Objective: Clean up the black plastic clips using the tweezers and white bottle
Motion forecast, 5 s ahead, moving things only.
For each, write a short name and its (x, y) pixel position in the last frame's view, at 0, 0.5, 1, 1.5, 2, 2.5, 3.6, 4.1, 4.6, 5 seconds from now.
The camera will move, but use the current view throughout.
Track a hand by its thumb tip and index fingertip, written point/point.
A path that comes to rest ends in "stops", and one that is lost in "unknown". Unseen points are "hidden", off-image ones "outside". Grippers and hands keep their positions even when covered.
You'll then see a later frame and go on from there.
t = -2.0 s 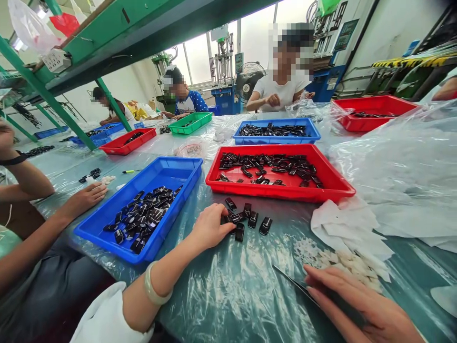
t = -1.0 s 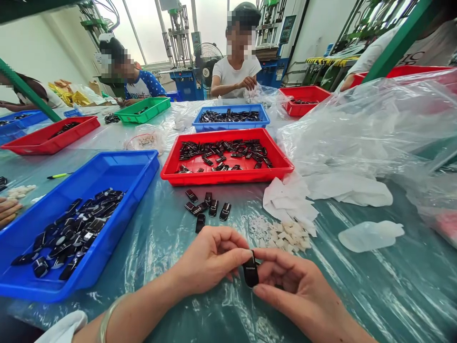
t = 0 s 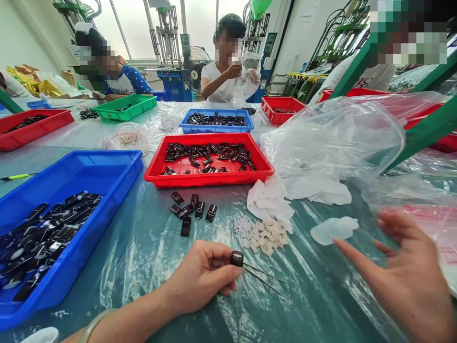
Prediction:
black plastic clip: (237, 258) (244, 273) (246, 281) (247, 283) (249, 287) (248, 287) (252, 295) (252, 295) (245, 281) (241, 272)
translucent white squeeze bottle: (333, 231) (302, 242) (271, 256) (270, 259) (274, 266) (274, 265) (273, 269) (277, 271) (292, 249) (332, 232)
left hand: (249, 269)/(245, 272) (254, 289)/(252, 293) (253, 297)/(249, 306) (253, 301)/(248, 310) (255, 305)/(251, 312) (254, 304)/(250, 314) (258, 312)/(251, 324) (257, 313)/(253, 323) (255, 306)/(252, 304) (255, 293)/(251, 291)
right hand: (331, 231)/(368, 206) (299, 244)/(290, 224) (287, 247)/(259, 240) (280, 257)/(258, 246) (284, 263)/(261, 253) (289, 265)/(260, 253) (286, 256)/(262, 255) (291, 266)/(265, 260) (291, 242)/(282, 230) (315, 230)/(316, 225)

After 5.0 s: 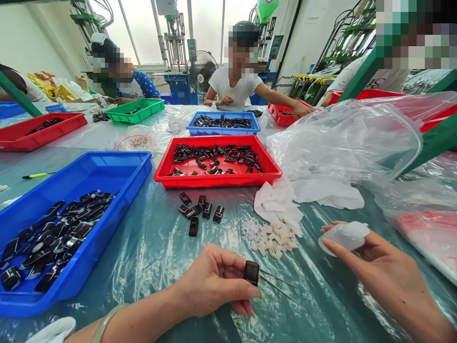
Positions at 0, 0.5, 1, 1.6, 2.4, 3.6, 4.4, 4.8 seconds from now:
black plastic clip: (251, 272) (248, 267) (247, 276) (246, 276) (247, 273) (245, 276) stops
small white oval insert: hidden hidden hidden hidden (255, 262) (248, 272) (246, 276) (246, 275)
left hand: (266, 294)/(261, 292) (261, 286)/(258, 282) (255, 288)/(261, 277) (251, 280)/(258, 277) (251, 287)/(257, 285) (251, 292)/(257, 301) (248, 293)/(252, 300) (252, 294)/(258, 295)
right hand: (327, 234)/(327, 229) (324, 237)/(331, 223) (309, 260)/(303, 254) (257, 245)/(250, 251) (260, 266)/(254, 265) (257, 276)/(238, 269) (263, 288)/(243, 278) (261, 284)/(241, 277)

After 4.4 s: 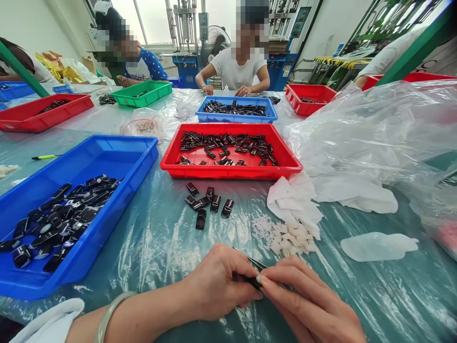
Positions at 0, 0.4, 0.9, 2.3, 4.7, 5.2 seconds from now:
left hand: (259, 296)/(264, 305) (264, 298)/(270, 299) (263, 292)/(251, 297) (263, 298)/(272, 308) (93, 188)/(104, 178) (91, 191)/(94, 176)
right hand: (277, 293)/(258, 284) (275, 289)/(255, 282) (276, 253)/(267, 253) (261, 276)/(265, 283) unknown

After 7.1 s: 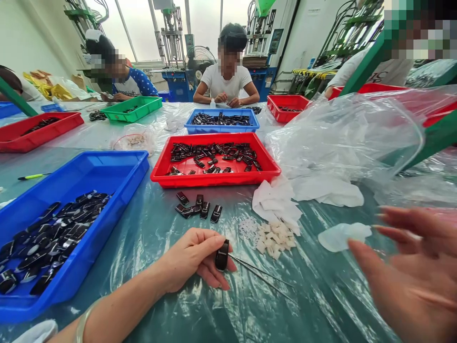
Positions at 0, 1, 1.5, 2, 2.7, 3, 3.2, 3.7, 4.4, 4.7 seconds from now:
black plastic clip: (222, 255) (235, 275) (238, 281) (238, 282) (239, 284) (240, 286) (239, 287) stops
translucent white squeeze bottle: (343, 236) (265, 247) (259, 254) (257, 256) (260, 263) (261, 265) (261, 267) (262, 266) (258, 263) (257, 262)
left hand: (228, 236)/(232, 254) (243, 294)/(247, 294) (244, 299)/(249, 302) (245, 299)/(247, 306) (246, 301)/(246, 308) (247, 301)/(247, 311) (247, 303)/(247, 313) (248, 301)/(248, 312) (246, 302)/(245, 314) (245, 306)/(246, 316)
right hand: (348, 237)/(407, 203) (276, 242)/(253, 228) (260, 266)/(244, 242) (269, 261)/(243, 244) (275, 272)/(246, 251) (279, 274)/(246, 254) (280, 276)/(246, 256) (279, 280)/(244, 258) (274, 273)/(242, 252) (270, 267)/(243, 250)

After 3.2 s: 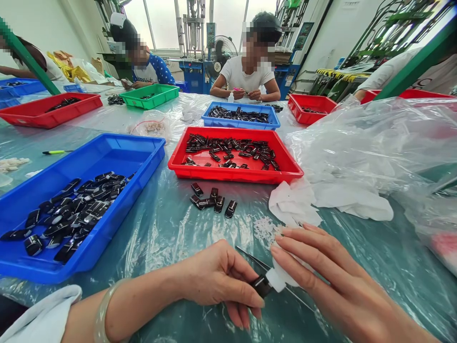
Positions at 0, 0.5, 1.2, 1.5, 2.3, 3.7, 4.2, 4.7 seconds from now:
translucent white squeeze bottle: (289, 269) (289, 268) (285, 264) (283, 263) (288, 270) (354, 252) (363, 259) (363, 252)
left hand: (271, 303)/(267, 313) (271, 301)/(268, 311) (269, 302)/(264, 313) (268, 305)/(265, 315) (268, 307)/(267, 315) (270, 305)/(268, 299) (267, 314)/(275, 296) (269, 303)/(270, 300)
right hand: (310, 281)/(270, 255) (309, 285)/(267, 257) (302, 278)/(266, 251) (296, 270)/(267, 249) (306, 280)/(271, 256) (334, 256)/(339, 235) (341, 259)/(349, 238) (340, 253)/(345, 238)

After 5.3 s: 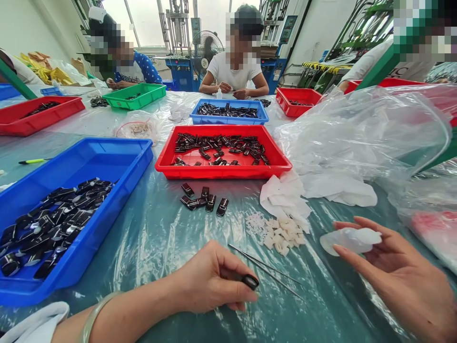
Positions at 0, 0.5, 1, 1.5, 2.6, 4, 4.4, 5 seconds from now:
black plastic clip: (250, 282) (248, 288) (248, 285) (248, 284) (252, 291) (247, 290) (247, 290) (254, 291)
small white oval insert: hidden hidden hidden hidden (280, 267) hidden hidden (255, 289)
left hand: (261, 298)/(261, 292) (255, 303)/(265, 291) (254, 300)/(264, 291) (254, 301)/(260, 296) (258, 306)/(265, 309) (260, 304)/(261, 314) (259, 299)/(253, 318) (261, 304)/(262, 311)
right hand: (335, 238)/(345, 218) (291, 256)/(287, 262) (295, 253)/(285, 254) (293, 254)/(286, 256) (292, 275)/(284, 273) unknown

